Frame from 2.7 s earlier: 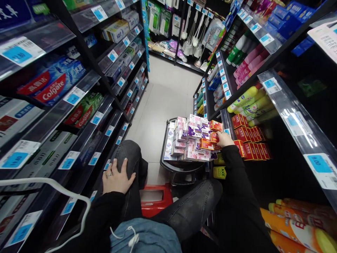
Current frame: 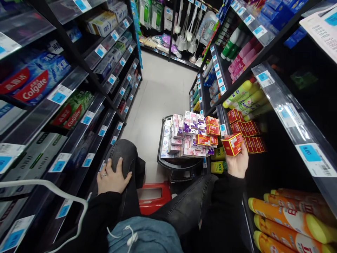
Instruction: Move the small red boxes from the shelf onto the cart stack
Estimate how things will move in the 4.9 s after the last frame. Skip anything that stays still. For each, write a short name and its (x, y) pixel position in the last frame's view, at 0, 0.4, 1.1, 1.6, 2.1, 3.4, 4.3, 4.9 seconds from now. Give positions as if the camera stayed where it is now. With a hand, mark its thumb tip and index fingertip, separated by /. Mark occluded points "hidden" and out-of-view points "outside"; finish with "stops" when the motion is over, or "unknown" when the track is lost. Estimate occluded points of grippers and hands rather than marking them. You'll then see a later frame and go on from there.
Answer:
small red box with yellow edges: (233, 144) (216, 138) (224, 152) (233, 162) (220, 143) (214, 139) stops
right hand: (242, 141)/(231, 134) (216, 144)/(220, 137) (224, 153)/(220, 146) (240, 162)/(236, 155) (217, 150)/(223, 138) (209, 142)/(211, 137) (209, 142)/(211, 139) (243, 143)/(253, 142)

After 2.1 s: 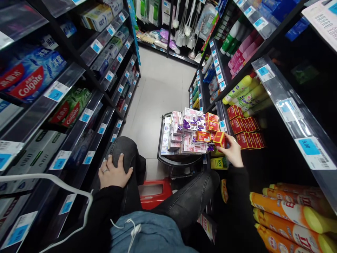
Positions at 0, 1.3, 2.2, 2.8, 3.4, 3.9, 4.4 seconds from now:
small red box with yellow edges: (220, 139) (214, 136) stops
small red box with yellow edges: (242, 141) (242, 141) (242, 141) (242, 139) (244, 152) (226, 139) (214, 116)
right hand: (217, 146)/(222, 133) (209, 138)/(211, 134) (209, 139)/(211, 136) (242, 139)/(253, 138) (245, 148)/(235, 142) (233, 138)/(221, 133) (214, 119)/(217, 114)

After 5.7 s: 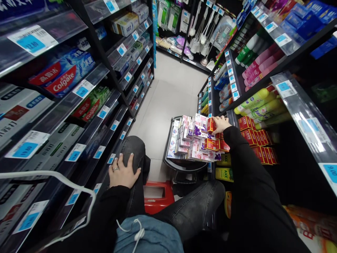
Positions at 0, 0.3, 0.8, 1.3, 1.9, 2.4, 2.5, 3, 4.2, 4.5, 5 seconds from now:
small red box with yellow edges: (243, 123) (243, 123) (243, 123) (243, 123) (244, 122) (240, 121) (242, 119) (256, 153) (220, 141) (210, 142) (213, 141)
left hand: (138, 168)/(131, 155) (138, 167)/(131, 155) (138, 167)/(131, 154) (138, 167)/(131, 154) (139, 166)/(131, 154) (137, 167)/(130, 155) (137, 168)/(130, 154) (138, 167)/(131, 154) (138, 167)/(131, 154) (138, 167)/(131, 154) (189, 142)/(189, 129)
right hand: (212, 134)/(212, 117) (214, 133)/(213, 118) (214, 132)/(213, 117) (214, 133)/(214, 115) (243, 125)/(251, 122) (238, 122)/(245, 122) (241, 121)/(247, 119) (270, 150)/(255, 134) (215, 150)/(224, 131) (206, 149)/(213, 139) (208, 148)/(218, 141)

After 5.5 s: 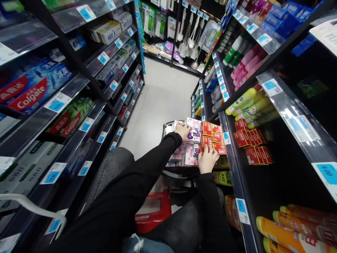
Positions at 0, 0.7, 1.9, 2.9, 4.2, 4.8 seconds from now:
small red box with yellow edges: hidden (251, 155) (251, 155) (251, 155) (244, 181) (213, 215)
left hand: (190, 141)/(191, 129) (206, 154)/(211, 139) (208, 128)/(207, 120) (217, 132)/(217, 125) (160, 190)/(158, 191) (164, 193)/(162, 188)
right hand: (203, 152)/(206, 145) (220, 153)/(222, 149) (218, 142)/(217, 136) (218, 145)/(217, 140) (239, 187)/(235, 175) (215, 239)/(200, 210)

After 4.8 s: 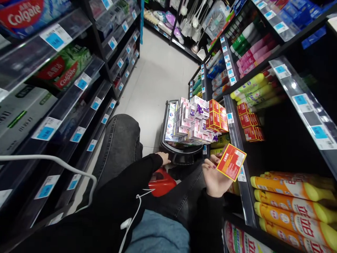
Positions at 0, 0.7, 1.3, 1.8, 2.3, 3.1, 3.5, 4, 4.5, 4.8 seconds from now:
small red box with yellow edges: (231, 162) (216, 98) (203, 108) stops
small red box with yellow edges: hidden hidden (249, 132) (249, 132) (249, 131) (254, 132) (271, 150) (262, 156) (251, 106) (229, 105)
right hand: (242, 169)/(223, 157) (214, 108)/(218, 95) (206, 115)/(205, 105) (205, 116)/(204, 104) (248, 126)/(252, 126) (252, 135)/(258, 133) (264, 154)/(263, 141) (275, 169)/(254, 145) (251, 105)/(245, 108) (226, 105)/(233, 108)

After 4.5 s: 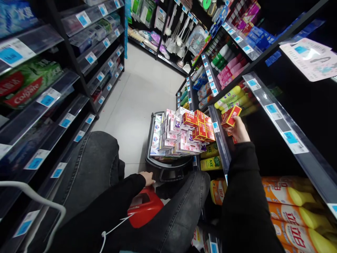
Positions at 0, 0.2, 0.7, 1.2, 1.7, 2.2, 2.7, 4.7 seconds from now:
small red box with yellow edges: (231, 117) (213, 115) (207, 116) (210, 117) stops
small red box with yellow edges: hidden hidden hidden hidden hidden (229, 128) (229, 129) (220, 131)
right hand: (232, 116)/(227, 119) (211, 116)/(218, 118) (204, 117)/(212, 119) (208, 117)/(216, 119) (209, 119)/(215, 122) (212, 117)/(216, 121) (230, 131)/(233, 128) (216, 132)/(223, 132)

